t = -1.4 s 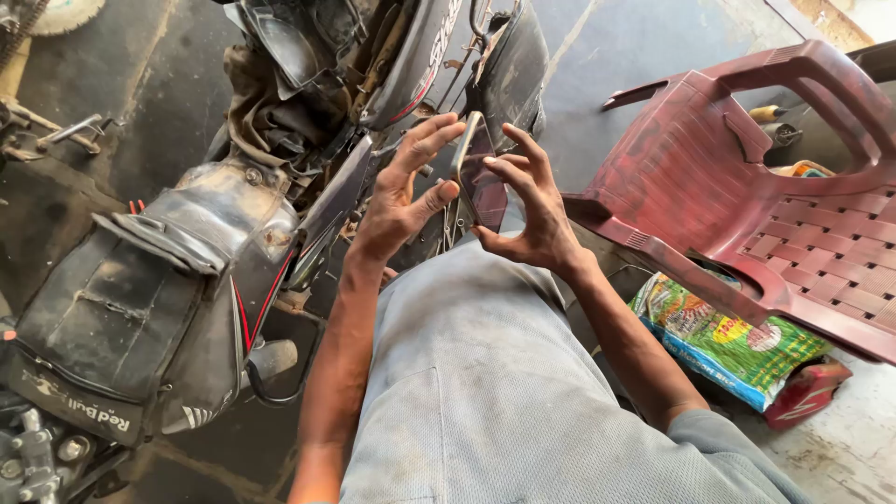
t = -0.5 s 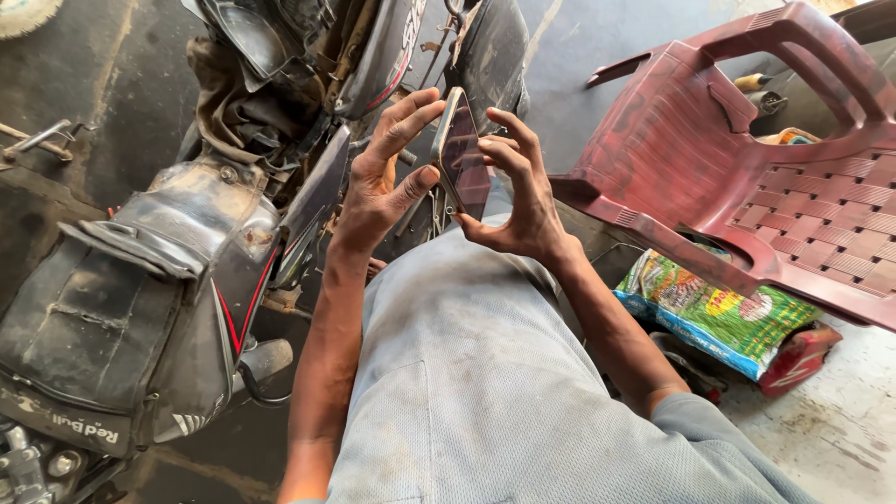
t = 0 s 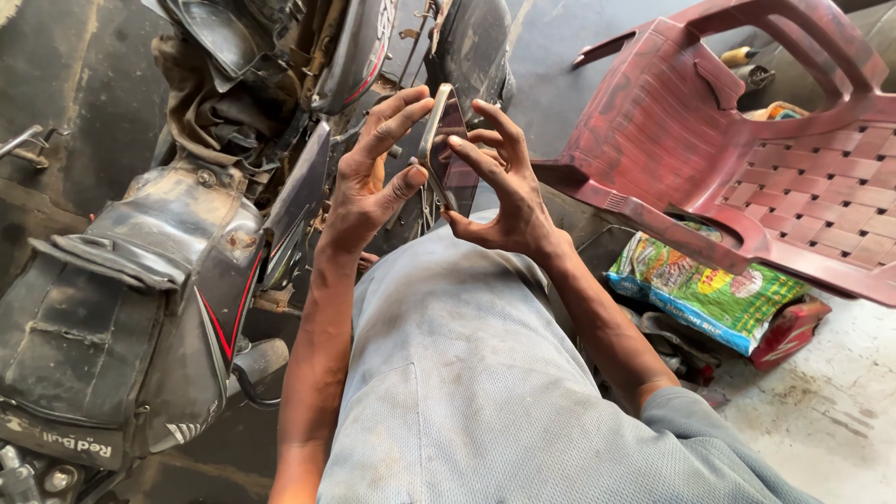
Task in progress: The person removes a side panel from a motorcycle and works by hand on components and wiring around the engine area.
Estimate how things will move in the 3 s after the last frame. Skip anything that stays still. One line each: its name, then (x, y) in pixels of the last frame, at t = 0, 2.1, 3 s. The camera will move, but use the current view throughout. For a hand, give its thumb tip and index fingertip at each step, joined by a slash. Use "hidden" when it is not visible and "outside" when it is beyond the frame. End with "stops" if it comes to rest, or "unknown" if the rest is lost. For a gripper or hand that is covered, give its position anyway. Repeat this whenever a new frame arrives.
dirty brown rag: (210, 115) (210, 115) (130, 175)
left hand: (428, 181)/(427, 107) (293, 275)/(282, 270) outside

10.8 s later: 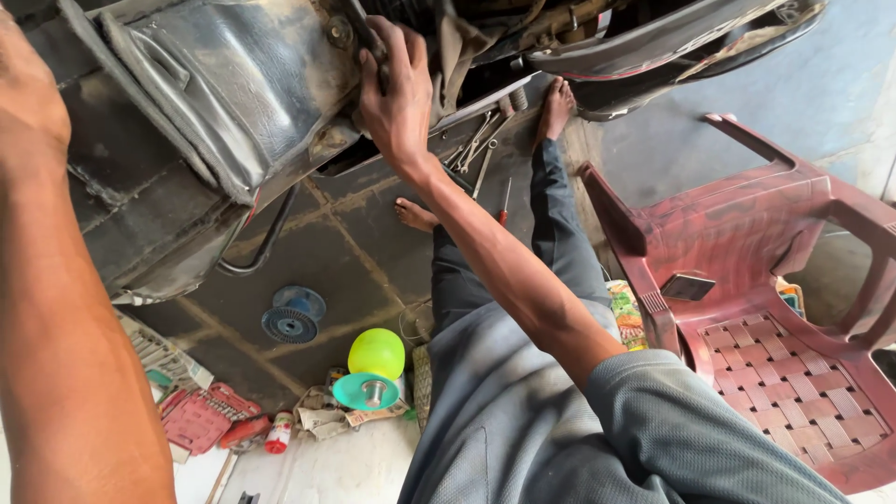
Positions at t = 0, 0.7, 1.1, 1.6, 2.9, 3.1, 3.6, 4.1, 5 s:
dirty brown rag: (445, 59) (437, 35) (416, 25) (538, 118) (724, 264) (715, 271) (680, 259) (624, 256) hidden
right hand: (363, 53)/(369, 19) (341, 39)/(337, 20) (342, 48)/(333, 34) (632, 84)/(641, 59) (787, 301)/(792, 281) (776, 304)/(783, 283) (747, 275)/(745, 269) (673, 276)/(678, 278) (616, 275)/(619, 275)

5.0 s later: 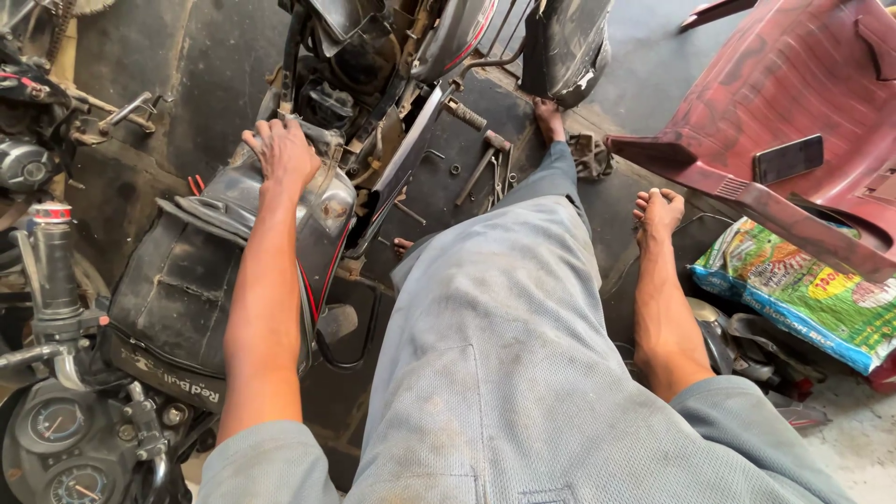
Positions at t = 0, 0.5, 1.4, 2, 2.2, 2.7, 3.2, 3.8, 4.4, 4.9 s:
motorcycle fuel tank with black cover: (227, 263) (227, 263) (227, 263) (222, 262) (224, 259) (240, 245) (243, 239) (249, 237) (255, 247) (248, 265)
left hand: (307, 144)/(291, 131) (298, 142)/(290, 139) (308, 147)/(286, 124) (303, 133)/(283, 139) (293, 143)/(279, 154) (301, 193)/(289, 187) (285, 153)/(258, 130) (292, 113)/(297, 105) (306, 102)/(304, 97) (311, 142)/(295, 126)
right hand: (654, 184)/(661, 183) (656, 183)/(662, 182) (665, 191)/(669, 189) (668, 139)/(670, 128) (529, 104)/(527, 88) (323, 187)/(314, 156) (326, 173)/(337, 149) (325, 175)/(328, 161) (330, 185)/(328, 171) (348, 185)/(340, 171)

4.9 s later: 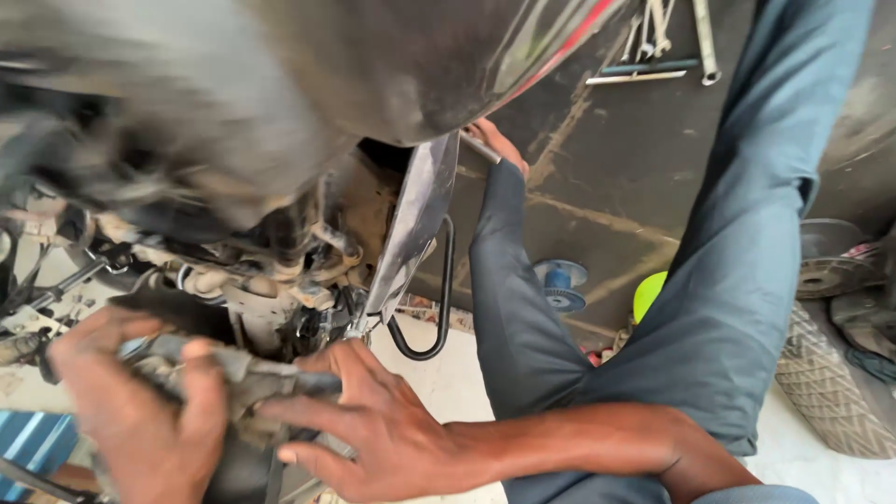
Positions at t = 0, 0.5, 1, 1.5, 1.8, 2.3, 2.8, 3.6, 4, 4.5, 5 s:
motorcycle fuel tank with black cover: (245, 434) (236, 431) (237, 415) (248, 447) (253, 449) (251, 465) (249, 451) (266, 409) (242, 404) (236, 404) (220, 435)
left hand: (203, 346)/(152, 337) (178, 361)/(174, 342) (174, 350)/(156, 352) (164, 371)/(149, 384) (148, 384)/(141, 383) (89, 417)/(100, 399) (106, 394)/(109, 376) (168, 308)/(171, 291) (159, 297)/(145, 272) (169, 269)/(155, 253) (124, 256)/(140, 229)
right hand: (292, 464)/(274, 414) (346, 444)/(317, 403) (409, 377)/(377, 357) (685, 142)/(630, 159) (661, 117)/(615, 137) (647, 112)/(614, 128) (465, 209)/(461, 217) (472, 335)/(488, 329) (479, 377)/(502, 363) (390, 433)/(419, 374) (206, 369)/(184, 349)

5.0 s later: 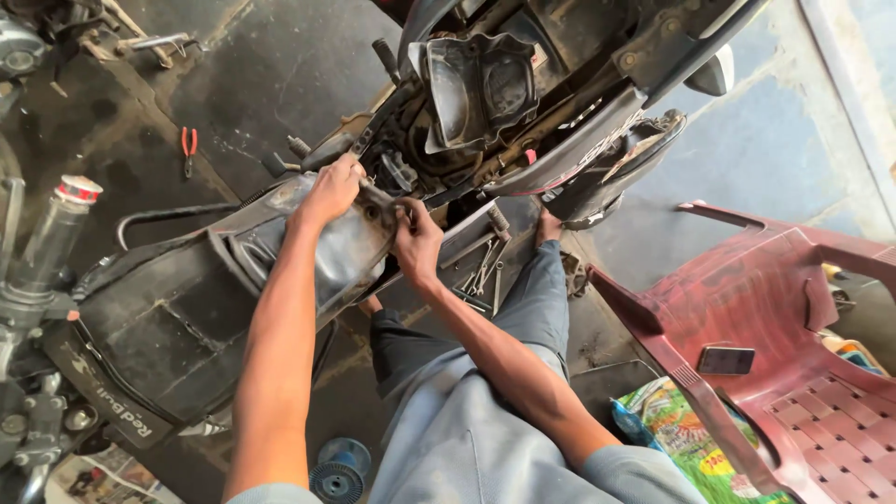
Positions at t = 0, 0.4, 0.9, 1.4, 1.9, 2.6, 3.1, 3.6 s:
motorcycle fuel tank with black cover: (224, 294) (225, 294) (212, 287) (210, 280) (214, 292) (221, 283) stops
left hand: (354, 166)/(356, 165) (350, 161)/(353, 161) (354, 171)/(365, 169) (367, 184)/(361, 178) (360, 174)/(361, 170) (359, 159)/(355, 158) (358, 151)/(350, 156) (350, 145)/(341, 151)
right hand: (397, 211)/(398, 200) (397, 218)/(392, 205) (370, 227)/(378, 215) (382, 219)/(394, 225) (389, 215)/(399, 220) (383, 209)/(389, 210) (384, 220)/(380, 200) (377, 210)/(364, 191)

